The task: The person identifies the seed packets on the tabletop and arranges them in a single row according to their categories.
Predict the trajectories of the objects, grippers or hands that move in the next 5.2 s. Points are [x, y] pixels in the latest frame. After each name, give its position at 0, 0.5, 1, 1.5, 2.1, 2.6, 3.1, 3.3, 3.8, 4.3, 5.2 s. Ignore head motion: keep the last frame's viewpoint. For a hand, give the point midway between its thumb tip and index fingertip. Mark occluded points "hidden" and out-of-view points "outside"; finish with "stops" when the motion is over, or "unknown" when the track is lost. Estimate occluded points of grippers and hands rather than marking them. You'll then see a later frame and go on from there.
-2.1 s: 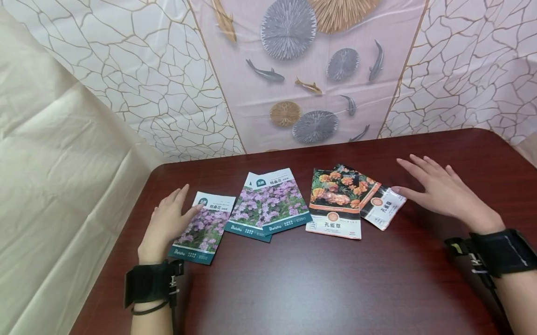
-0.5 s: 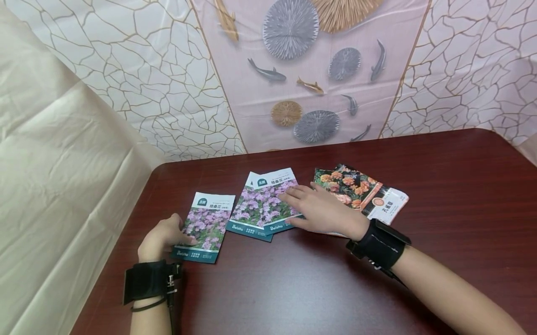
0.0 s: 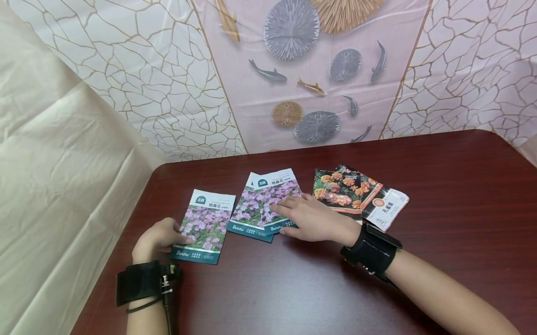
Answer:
purple flower seed packet: [203, 226] [195, 217] [228, 196] [247, 192] [245, 192] [214, 185] [197, 192] [195, 196] [191, 204] [187, 209] [181, 211]
left hand: [193, 237] [184, 227] [214, 210] [235, 206] [231, 208] [202, 200] [186, 202] [183, 204] [180, 209] [172, 219] [163, 223]
right hand: [281, 219] [278, 222] [275, 217] [281, 216] [282, 212] [289, 208] [292, 217] [286, 229] [279, 240] [276, 249] [274, 259]

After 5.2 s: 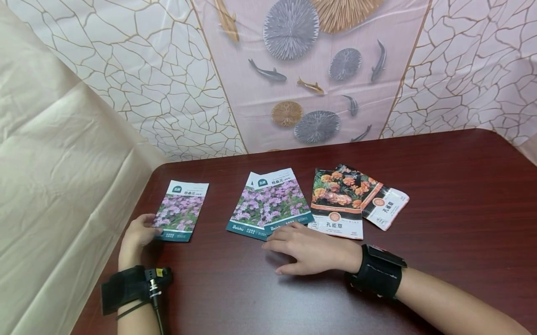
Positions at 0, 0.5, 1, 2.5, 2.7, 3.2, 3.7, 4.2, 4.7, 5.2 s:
left hand: [163, 223] [170, 220] [191, 222] [205, 203] [215, 204] [232, 210] [237, 214] stops
right hand: [274, 258] [274, 263] [276, 262] [288, 237] [286, 237] [281, 242] [277, 252] [278, 258] [280, 261] unknown

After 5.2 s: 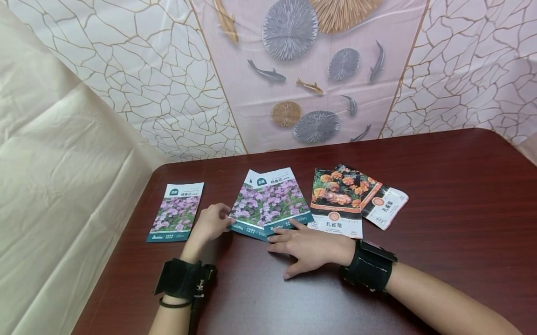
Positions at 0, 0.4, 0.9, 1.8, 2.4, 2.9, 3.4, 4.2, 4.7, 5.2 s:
purple flower seed packet: [253, 206] [252, 203] [251, 201] [235, 189] [248, 181] [248, 183] [236, 185] [222, 200] [221, 206] [220, 207]
left hand: [239, 215] [239, 214] [237, 211] [218, 202] [227, 202] [228, 204] [216, 204] [205, 216] [207, 225] [207, 225]

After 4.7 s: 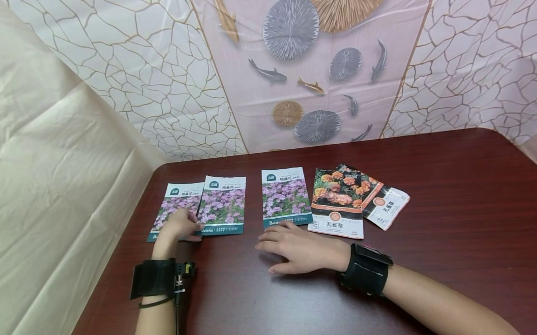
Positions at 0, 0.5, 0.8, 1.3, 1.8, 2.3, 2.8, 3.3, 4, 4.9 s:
left hand: [207, 225] [208, 224] [206, 224] [223, 214] [235, 222] [235, 222] [239, 217] [251, 208] [263, 210] [268, 212]

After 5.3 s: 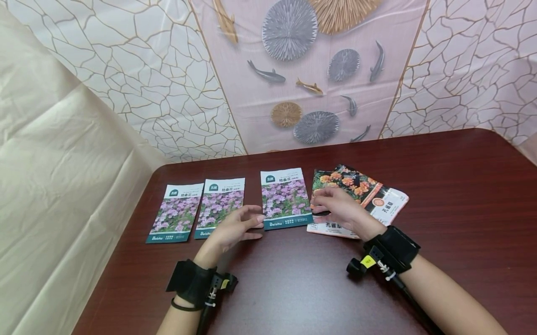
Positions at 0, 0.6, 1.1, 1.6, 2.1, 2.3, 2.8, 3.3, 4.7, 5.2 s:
purple flower seed packet: [285, 198] [286, 198] [285, 196] [282, 187] [277, 183] [274, 182] [272, 187] [270, 196] [269, 201] [269, 202]
left hand: [267, 212] [269, 213] [268, 213] [266, 210] [262, 206] [260, 206] [257, 208] [255, 212] [252, 213] [258, 216]
right hand: [317, 197] [314, 204] [315, 208] [314, 202] [311, 201] [310, 201] [306, 204] [303, 209] [289, 241] [289, 240]

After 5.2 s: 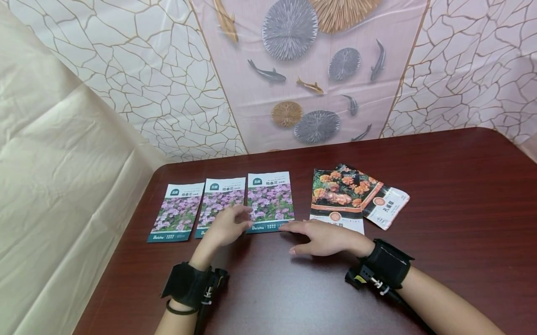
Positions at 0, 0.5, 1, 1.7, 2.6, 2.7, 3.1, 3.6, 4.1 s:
left hand: [259, 216] [272, 223] [274, 231] [279, 228] [301, 240] [303, 243] [309, 251] [310, 261] unknown
right hand: [289, 239] [290, 237] [291, 238] [297, 222] [348, 180] [354, 180] [361, 186] [362, 197] [363, 198]

